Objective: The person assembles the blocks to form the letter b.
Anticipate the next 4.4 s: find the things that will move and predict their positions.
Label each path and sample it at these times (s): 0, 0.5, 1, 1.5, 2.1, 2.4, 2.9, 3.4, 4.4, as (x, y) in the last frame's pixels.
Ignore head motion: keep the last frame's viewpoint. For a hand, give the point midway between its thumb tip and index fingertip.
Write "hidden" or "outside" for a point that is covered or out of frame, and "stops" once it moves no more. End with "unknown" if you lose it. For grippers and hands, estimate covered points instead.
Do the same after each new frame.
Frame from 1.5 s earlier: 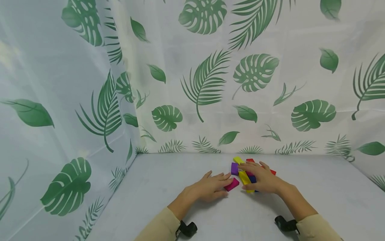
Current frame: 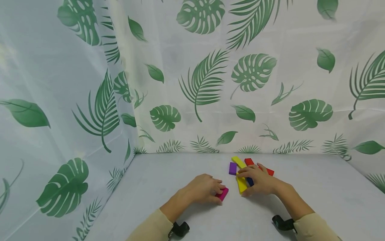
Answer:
magenta block: (223, 194) (219, 194) (209, 194) (208, 199) (209, 199) (208, 200) (208, 201) (208, 203) (210, 207)
yellow block: (242, 185) (240, 188) (229, 188) (222, 184) (219, 183) (217, 182) (215, 184) (212, 185) (211, 187)
left hand: (230, 197) (226, 197) (216, 197) (214, 200) (214, 201) (215, 202) (216, 202) (215, 204) (218, 206)
right hand: (244, 185) (242, 189) (233, 189) (226, 186) (226, 183) (224, 183) (221, 185) (219, 186) (218, 188)

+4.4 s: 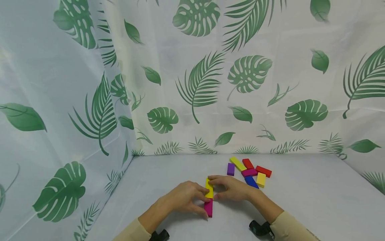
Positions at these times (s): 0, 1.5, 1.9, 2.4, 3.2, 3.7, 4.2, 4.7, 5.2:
right hand: (216, 189) (215, 193) (215, 194) (215, 194) (217, 183) (225, 172) (231, 170) (234, 169) (234, 171)

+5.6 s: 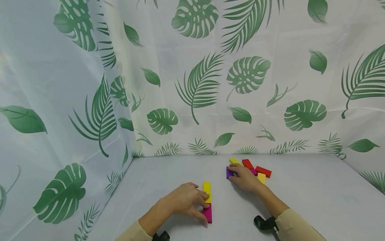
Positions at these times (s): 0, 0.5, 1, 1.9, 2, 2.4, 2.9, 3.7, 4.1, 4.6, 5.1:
purple block: (229, 173) (226, 173) (217, 172) (208, 173) (208, 173) (207, 175) stops
right hand: (234, 172) (231, 173) (223, 171) (213, 173) (214, 173) (213, 173) (212, 174) stops

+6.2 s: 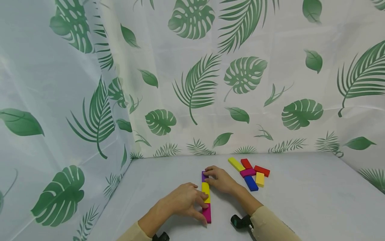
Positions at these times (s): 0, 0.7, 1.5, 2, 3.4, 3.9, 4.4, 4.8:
yellow block: (236, 164) (236, 164) (236, 164) (234, 163) (231, 164) (226, 165) (223, 164) (219, 163)
right hand: (210, 176) (217, 166) (231, 161) (236, 162) (237, 167) (232, 169) (228, 169) (225, 168)

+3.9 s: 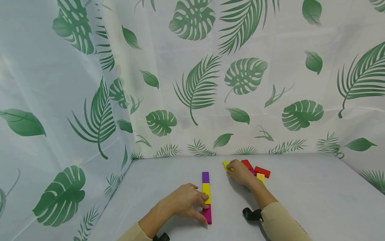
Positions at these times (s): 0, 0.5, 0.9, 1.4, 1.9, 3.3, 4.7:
yellow block: (227, 165) (223, 165) (219, 164) (217, 165) (214, 163) (209, 163) (204, 164)
right hand: (232, 170) (229, 169) (225, 169) (222, 169) (220, 166) (214, 165) (210, 166)

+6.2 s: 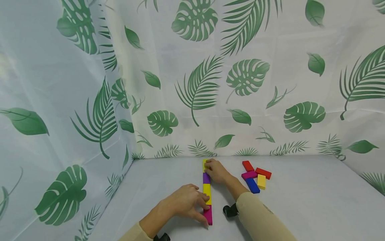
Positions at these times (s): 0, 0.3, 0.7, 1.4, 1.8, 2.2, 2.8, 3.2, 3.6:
right hand: (211, 168) (211, 168) (211, 169) (215, 164) (217, 162) (221, 164) (229, 162) (236, 159) (242, 159)

